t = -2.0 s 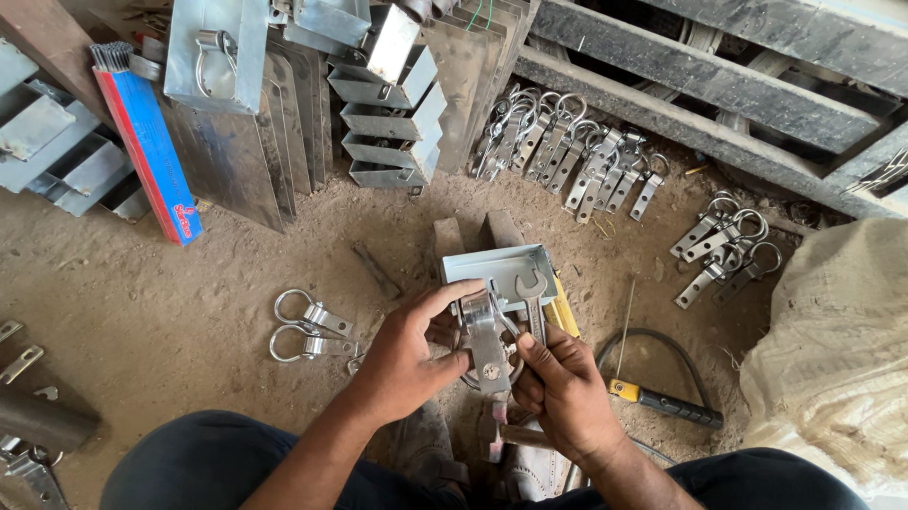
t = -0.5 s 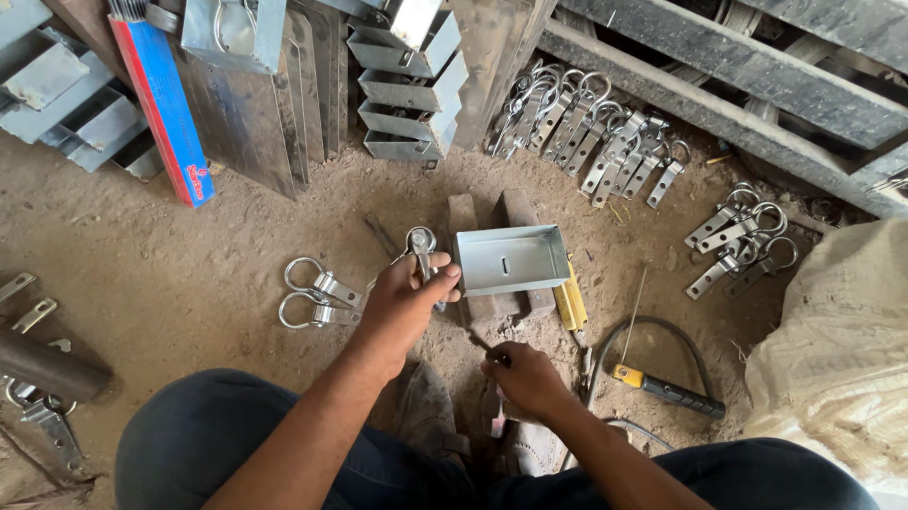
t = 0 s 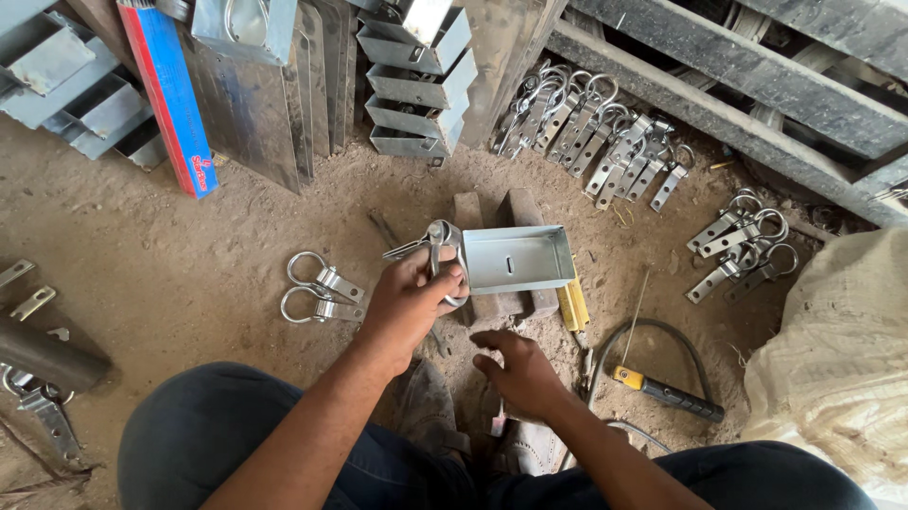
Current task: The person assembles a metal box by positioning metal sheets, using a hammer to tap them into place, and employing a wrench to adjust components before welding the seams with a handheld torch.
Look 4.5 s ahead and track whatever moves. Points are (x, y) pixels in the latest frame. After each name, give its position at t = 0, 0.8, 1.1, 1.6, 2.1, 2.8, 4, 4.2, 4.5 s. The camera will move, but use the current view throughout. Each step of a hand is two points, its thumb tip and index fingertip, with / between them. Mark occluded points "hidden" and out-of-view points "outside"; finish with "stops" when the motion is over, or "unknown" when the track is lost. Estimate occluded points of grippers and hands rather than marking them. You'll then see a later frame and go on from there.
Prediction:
open galvanized metal box: (516, 259) (516, 259) (516, 259) (516, 259) (516, 259) (506, 254) (521, 250) (515, 243) (509, 238)
steel shackle ring with flat bracket: (441, 258) (492, 307) (512, 275) (493, 249) (489, 245) (486, 244) (492, 246) (499, 243) (506, 245)
wooden-handled hammer with reddish head: (501, 415) (501, 415) (501, 415) (504, 413) (504, 406) (718, 278) (857, 325) (868, 346) (792, 304)
left hand: (458, 270)/(463, 266) (486, 291)/(478, 301) (501, 240)/(492, 260) (482, 214)/(480, 235) (477, 214)/(471, 230) (472, 216)/(456, 232) (478, 218)/(466, 231) (486, 216)/(475, 218) (492, 221)/(481, 219)
right hand: (476, 359)/(474, 334) (494, 314)/(506, 284) (537, 284)/(540, 267) (512, 428)/(506, 396) (515, 429)/(523, 416) (724, 316)/(643, 316) (836, 378)/(707, 330) (846, 396)/(714, 352) (826, 372)/(713, 344)

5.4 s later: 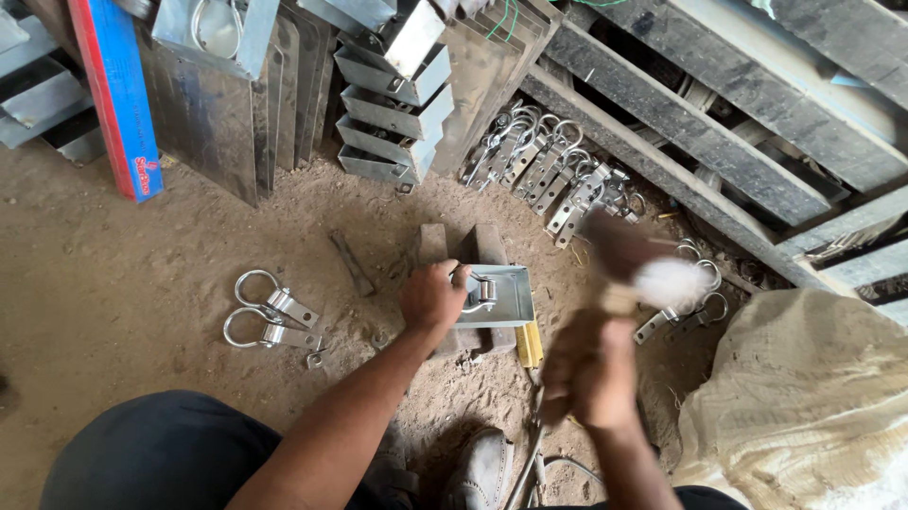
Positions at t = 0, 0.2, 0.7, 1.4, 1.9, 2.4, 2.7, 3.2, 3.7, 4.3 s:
wooden-handled hammer with reddish head: (620, 297) (739, 344) (525, 321) (509, 311) (516, 310) (509, 315) (510, 312) (519, 313) (546, 295) (528, 304)
left hand: (469, 267)/(456, 264) (472, 267)/(458, 264) (463, 278)/(459, 265) (458, 277)/(451, 285) (467, 277)/(458, 275) (460, 289)/(460, 277) (434, 283)/(449, 260) (438, 284)/(430, 254) (437, 283)/(426, 250) (436, 285)/(421, 249)
right hand: (623, 321)/(571, 358) (713, 372)/(619, 358) (533, 320)/(519, 362) (522, 314)/(509, 354) (524, 312)/(511, 353) (515, 316)/(503, 356) (517, 312)/(502, 354) (523, 319)/(517, 350) (558, 305)/(535, 346) (538, 311)/(517, 356)

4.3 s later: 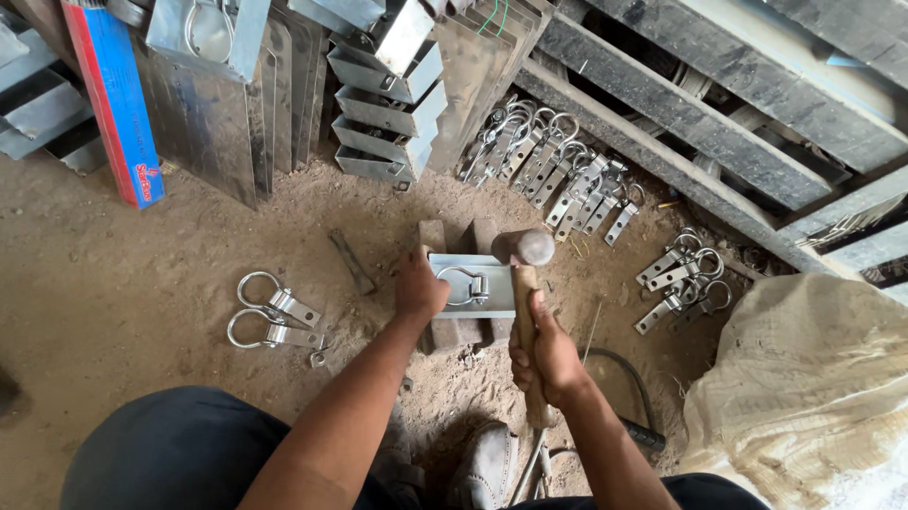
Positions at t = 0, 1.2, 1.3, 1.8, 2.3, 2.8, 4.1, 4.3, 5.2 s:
steel shackle ring with flat bracket: (467, 286) (467, 286) (467, 286) (467, 286) (467, 286) (499, 294) (459, 295) (459, 295) (469, 298)
wooden-handled hammer with reddish head: (526, 293) (507, 316) (508, 312) (512, 312) (502, 396) (470, 441) stops
left hand: (437, 280)/(421, 245) (441, 280)/(425, 244) (440, 279)/(426, 246) (439, 279)/(425, 246) (447, 280)/(437, 246) (502, 290)/(501, 256) (408, 290)/(428, 296) (400, 291)/(423, 298) (459, 361)/(438, 322)
right hand: (536, 300)/(518, 344) (518, 312)/(506, 355) (516, 312)/(503, 355) (519, 313)/(504, 354) (506, 415)/(528, 439) (486, 459)/(481, 448) stops

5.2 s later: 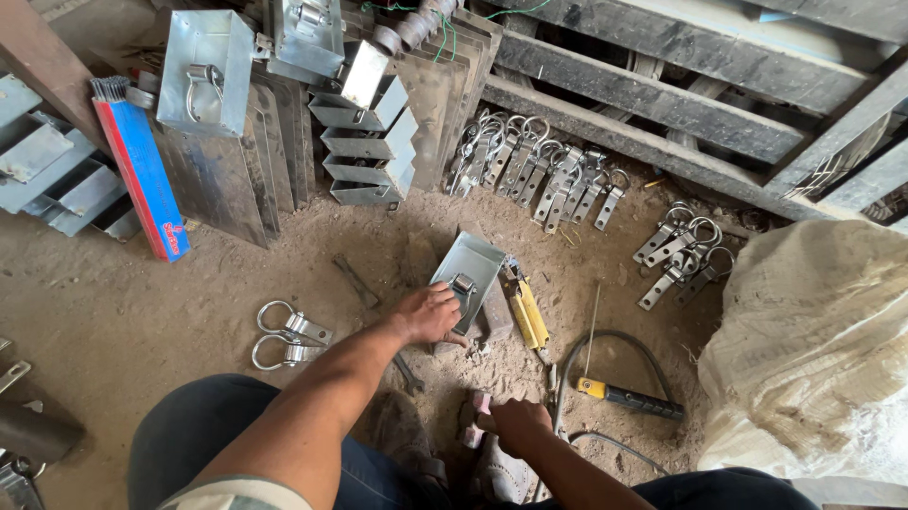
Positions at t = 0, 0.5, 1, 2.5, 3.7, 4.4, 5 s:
open galvanized metal box: (465, 280) (466, 278) (463, 277) (466, 279) (467, 276) (444, 287) (443, 287)
wooden-handled hammer with reddish head: (488, 422) (489, 420) (487, 418) (543, 314) (493, 277) (520, 291) (479, 274)
left hand: (461, 348)/(438, 316) (469, 347)/(448, 317) (469, 347)/(448, 317) (471, 344)/(447, 320) (473, 342)/(444, 323) (388, 260)/(413, 264) (382, 265)/(406, 271)
right hand: (504, 436)/(498, 423) (513, 434)/(483, 427) (511, 432)/(480, 425) (546, 314)/(544, 331) (505, 278)/(501, 290) (527, 291)/(523, 293) (490, 277)/(487, 285)

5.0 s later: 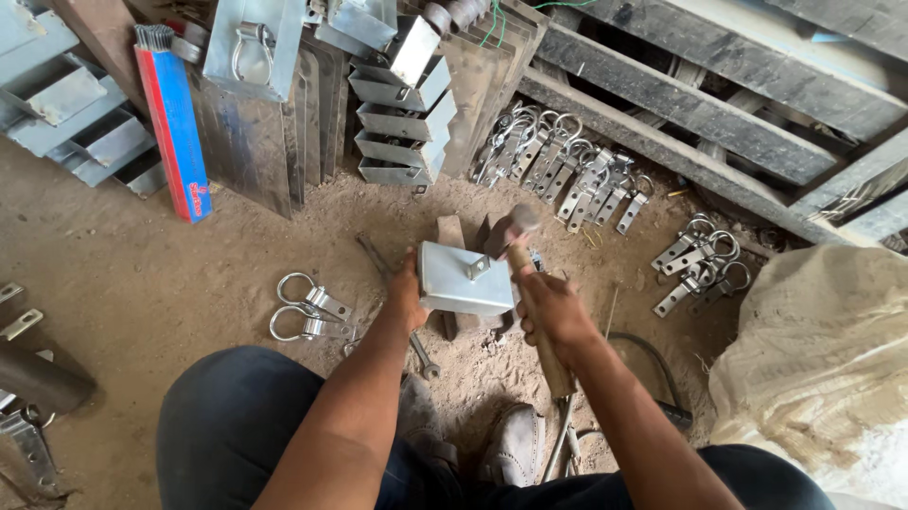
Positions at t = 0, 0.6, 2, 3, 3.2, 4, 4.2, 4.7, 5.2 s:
open galvanized metal box: (465, 279) (456, 258) stops
steel shackle ring with flat bracket: (478, 266) (485, 255) (484, 254) (494, 257) stops
wooden-handled hammer with reddish head: (522, 269) (511, 380) (492, 424) stops
yellow and black welding electrode holder: (672, 414) (672, 414) (626, 387) (637, 339) (592, 349) (584, 350) (585, 349) (593, 354) (592, 356)
left hand: (406, 252)/(429, 259) (417, 213)/(429, 234) (432, 205)/(426, 248) (449, 213)/(446, 251) (448, 212)/(446, 250) (450, 212)/(446, 252) (451, 211)/(446, 253) (447, 211)/(444, 248) (448, 212)/(440, 248)
right hand: (525, 273)/(517, 281) (508, 386)/(522, 393) (632, 401)/(631, 392) (612, 352)/(628, 342) (574, 370)/(598, 360) (565, 379)/(586, 375) (562, 383)/(583, 375) stops

